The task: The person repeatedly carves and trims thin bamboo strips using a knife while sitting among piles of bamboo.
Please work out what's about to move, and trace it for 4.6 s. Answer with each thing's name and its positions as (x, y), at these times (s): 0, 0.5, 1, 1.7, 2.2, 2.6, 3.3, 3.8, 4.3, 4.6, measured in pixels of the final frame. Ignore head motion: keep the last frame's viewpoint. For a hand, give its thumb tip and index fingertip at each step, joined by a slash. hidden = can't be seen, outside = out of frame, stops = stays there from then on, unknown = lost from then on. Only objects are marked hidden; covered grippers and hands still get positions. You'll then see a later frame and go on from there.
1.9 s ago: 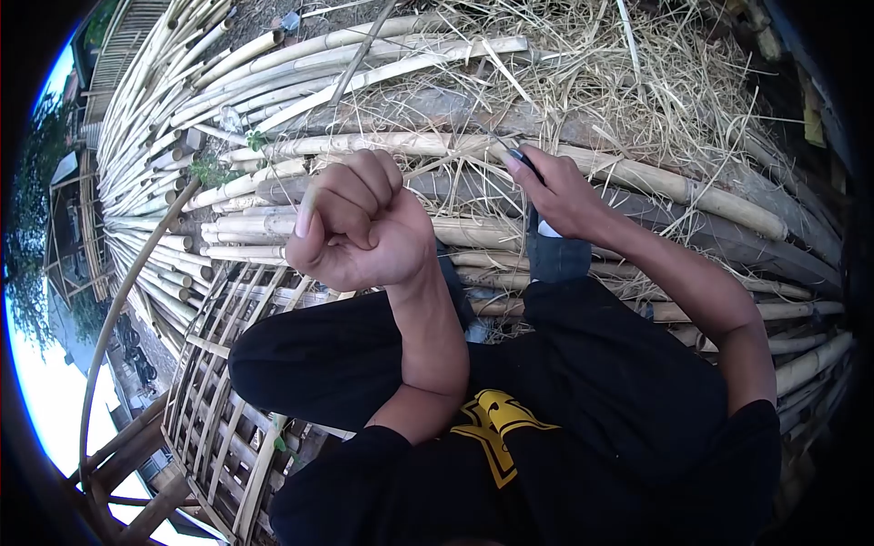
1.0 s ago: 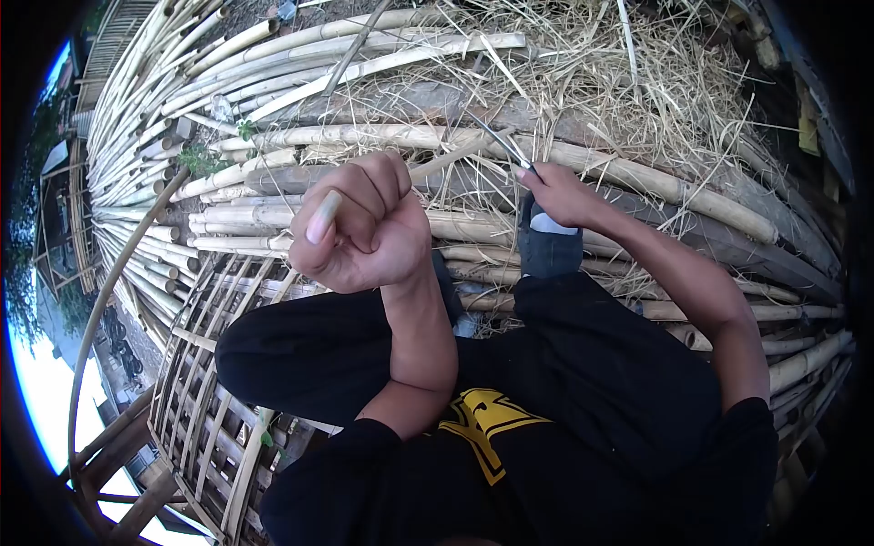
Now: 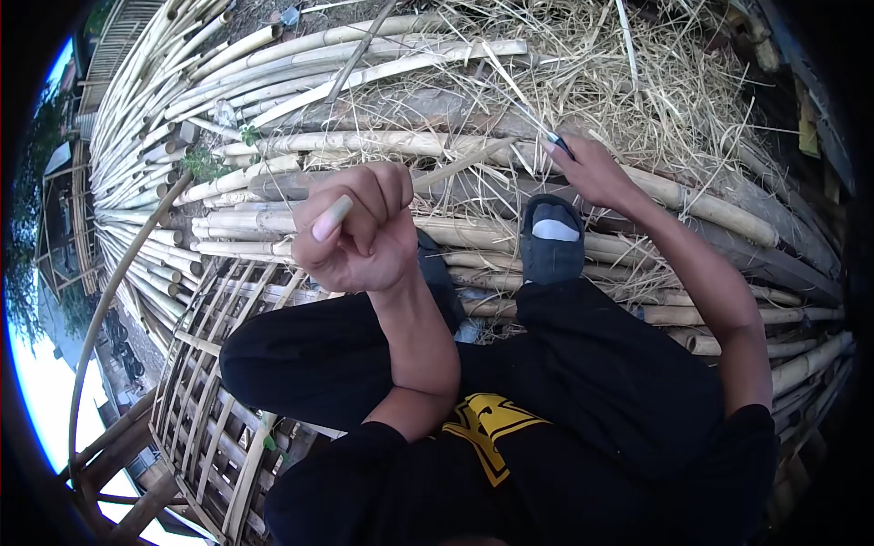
thin flat bamboo strip: (423, 182) (435, 189) (437, 189) (440, 184) (433, 187) (440, 187) (443, 184) (421, 191) (377, 233) (515, 98)
black-handled knife: (544, 128) (481, 131) (496, 160) (500, 68) (462, 115) (448, 73) (461, 61) (524, 60) (485, 199) (507, 61)
left hand: (313, 218)/(358, 242) (282, 210)/(369, 240) (296, 205)/(371, 240) (307, 203)/(376, 240) (303, 204)/(370, 242) (317, 206)/(376, 246) (327, 205)/(380, 241) (291, 204)/(360, 241) (191, 254)/(261, 281) (332, 136)/(344, 110)
right hand: (546, 143)/(566, 161) (504, 166)/(510, 178) (512, 167)/(533, 182) (514, 118)/(524, 143) (500, 149)/(515, 171) (497, 126)/(521, 148) (494, 103)/(515, 105) (530, 107)/(550, 118) (501, 224)/(502, 198) (510, 127)/(511, 144)

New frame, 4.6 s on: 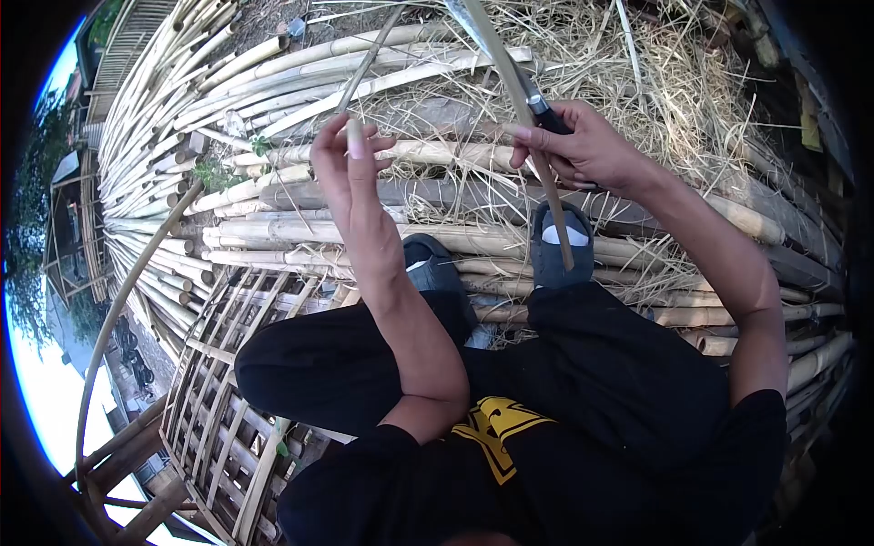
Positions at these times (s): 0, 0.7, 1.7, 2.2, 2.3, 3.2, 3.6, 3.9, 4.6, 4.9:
thin flat bamboo strip: (522, 106) (506, 121) (502, 122) (496, 126) (505, 129) (510, 145) (518, 133) (515, 142) (507, 139) (519, 137)
black-handled knife: (513, 71) (559, 69) (527, 102) (553, 71) (532, 114) (676, 30) (524, 145) (533, 133) (511, 153) (526, 147)
left hand: (347, 147)/(357, 121) (508, 137)/(521, 143) (495, 141)/(509, 144) (494, 140)/(507, 143) (503, 142)/(518, 147) (516, 158)/(518, 162) (516, 157)/(521, 173) (520, 152)/(523, 168) (507, 166)/(508, 176) (517, 164)/(512, 166)
right hand: (518, 135)/(520, 151) (585, 87)/(576, 119) (553, 98)/(573, 98) (586, 95)/(596, 104) (564, 128)/(580, 128) (675, 41)/(675, 64) (553, 157)/(568, 159) (566, 126)/(581, 127) (539, 164)/(557, 164) (554, 150)/(572, 144)

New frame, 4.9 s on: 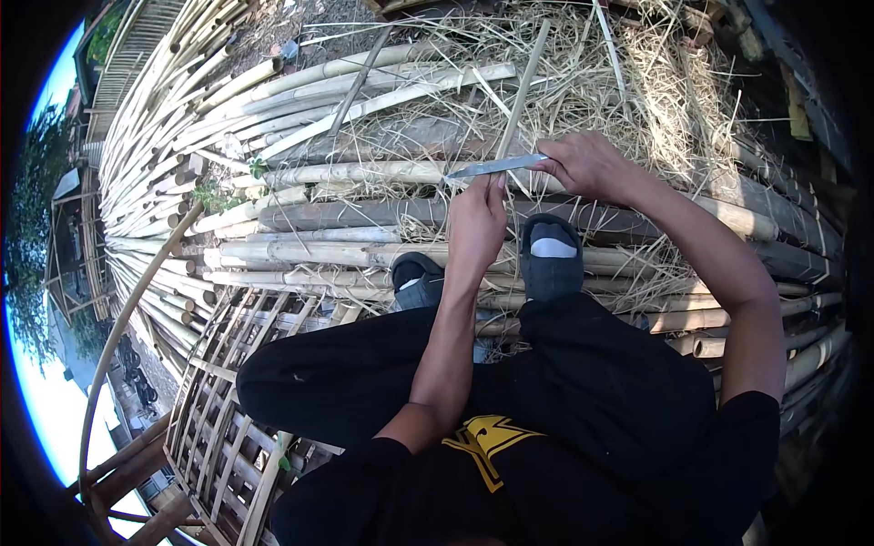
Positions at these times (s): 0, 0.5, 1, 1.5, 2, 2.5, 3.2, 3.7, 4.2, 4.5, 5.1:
thin flat bamboo strip: (501, 154) (486, 164) (492, 162) (517, 178) (511, 173) (502, 172) (495, 158) (493, 171) (497, 169) (498, 169) (484, 169)
black-handled knife: (508, 164) (609, 51) (507, 150) (579, 67) (551, 106) (514, 156) (520, 124) (557, 68) (519, 130) (527, 122) (539, 82)
left hand: (499, 182)/(496, 184) (491, 181)/(499, 191) (500, 174)/(502, 181) (522, 191)/(527, 198) (518, 185)/(527, 191) (500, 187)/(505, 196) (492, 169)/(505, 180) (490, 181)/(500, 195) (495, 180)/(507, 192) (498, 179)/(506, 189) (485, 179)/(491, 185)
right hand: (535, 165)/(554, 158) (613, 72)/(621, 90) (533, 150)/(548, 143) (569, 60)/(571, 88) (534, 107)/(537, 133) (544, 157)/(559, 155) (543, 137)/(562, 149) (581, 78)/(605, 96) (546, 140)/(569, 150) (555, 123)/(572, 125) (565, 97)/(592, 117)

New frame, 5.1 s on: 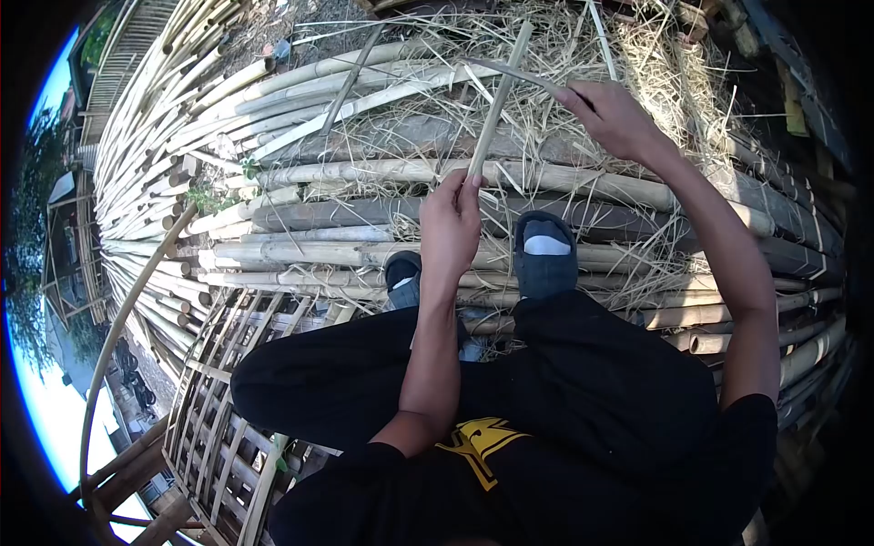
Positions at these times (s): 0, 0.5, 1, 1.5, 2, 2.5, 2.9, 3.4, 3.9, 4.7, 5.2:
thin flat bamboo strip: (475, 167) (465, 166) (491, 171) (465, 169) (487, 180) (444, 155) (403, 174) (428, 165) (477, 202) (478, 167) (495, 173)
black-handled knife: (530, 78) (641, 43) (516, 132) (658, 23) (526, 97) (577, 99) (530, 171) (525, 132) (547, 64) (492, 157) (600, 46)
left hand: (476, 177)/(482, 183) (466, 177)/(473, 188) (491, 182)/(499, 196) (465, 178)/(478, 187) (486, 187)/(488, 204) (456, 158)/(470, 162) (393, 160)/(401, 160) (450, 170)/(416, 159) (501, 200)/(487, 211) (487, 173)/(494, 181) (499, 179)/(508, 188)
right hand: (556, 94)/(585, 113) (648, 54)/(660, 86) (542, 139)/(559, 138) (661, 22)/(668, 46) (558, 103)/(582, 115) (557, 113)/(569, 133) (510, 192)/(525, 189) (556, 165)/(572, 149) (552, 105)/(573, 107) (519, 164)/(540, 167) (604, 65)/(614, 93)

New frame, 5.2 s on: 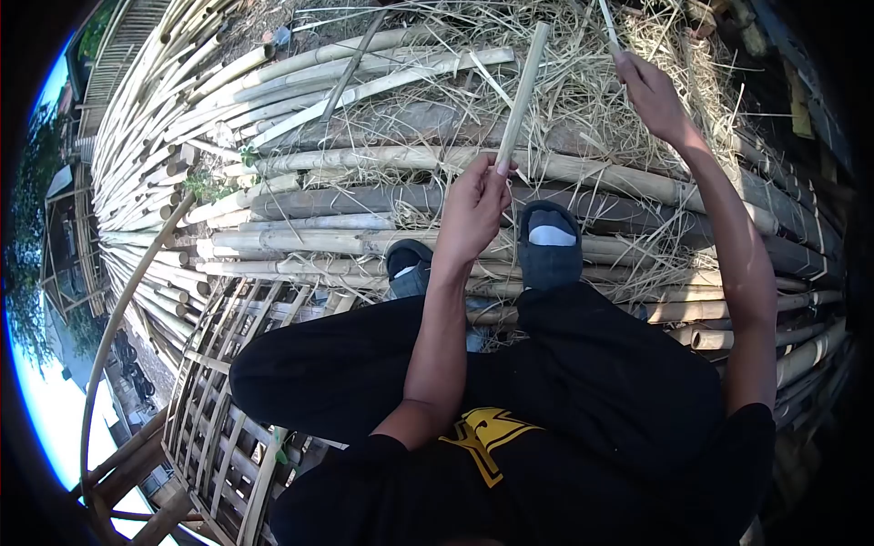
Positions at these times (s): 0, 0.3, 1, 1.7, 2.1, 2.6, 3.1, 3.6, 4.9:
thin flat bamboo strip: (503, 161) (494, 152) (469, 170) (485, 148) (486, 146) (474, 137) (465, 149) (475, 150) (480, 149)
black-handled knife: (612, 37) (499, 154) (643, 24) (490, 150) (506, 135) (498, 115) (492, 65) (482, 146) (503, 129)
left hand: (507, 167)/(516, 176) (497, 166)/(499, 168) (474, 179)/(477, 186) (485, 159)/(498, 168) (487, 151)/(495, 163) (478, 145)/(485, 156) (472, 153)/(484, 166) (472, 168)/(476, 175) (481, 162)/(481, 166)
right hand: (616, 55)/(624, 85) (527, 163)/(548, 168) (648, 33)/(657, 59) (523, 162)/(539, 167) (534, 140)/(552, 137) (525, 113)/(547, 104) (525, 83)/(546, 96) (515, 146)/(532, 147) (529, 129)/(547, 123)

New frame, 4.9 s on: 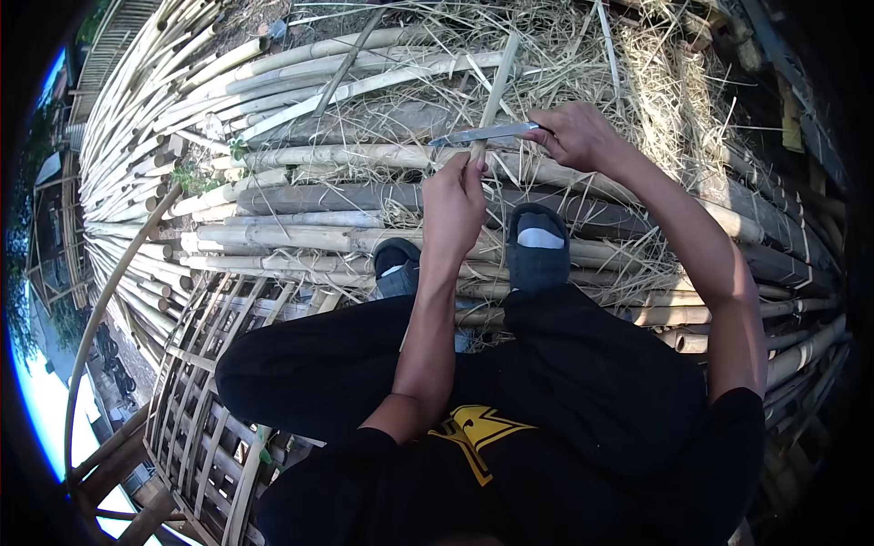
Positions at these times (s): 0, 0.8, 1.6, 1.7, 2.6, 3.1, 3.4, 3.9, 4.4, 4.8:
thin flat bamboo strip: (477, 150) (470, 155) (480, 153) (480, 150) (447, 156) (471, 160) (476, 159) (480, 160) (480, 152) (482, 151)
black-handled knife: (498, 131) (499, 130) (500, 139) (501, 134) (478, 145) (505, 81) (599, 11) (549, 44) (487, 142) (517, 98)
left hand: (477, 163)/(476, 167) (481, 164)/(478, 157) (492, 158)/(495, 161) (490, 154)/(493, 157) (461, 158)/(468, 162) (474, 168)/(474, 181) (486, 168)/(491, 184) (484, 170)/(481, 184) (479, 160)/(493, 181) (485, 157)/(494, 178)
right hand: (525, 132)/(542, 127) (528, 147)/(549, 158) (525, 144)/(547, 135) (526, 132)/(549, 124) (513, 153)/(527, 151) (534, 98)/(553, 107) (615, 29)/(615, 55) (575, 63)/(591, 85) (522, 152)/(538, 152) (546, 102)/(565, 101)

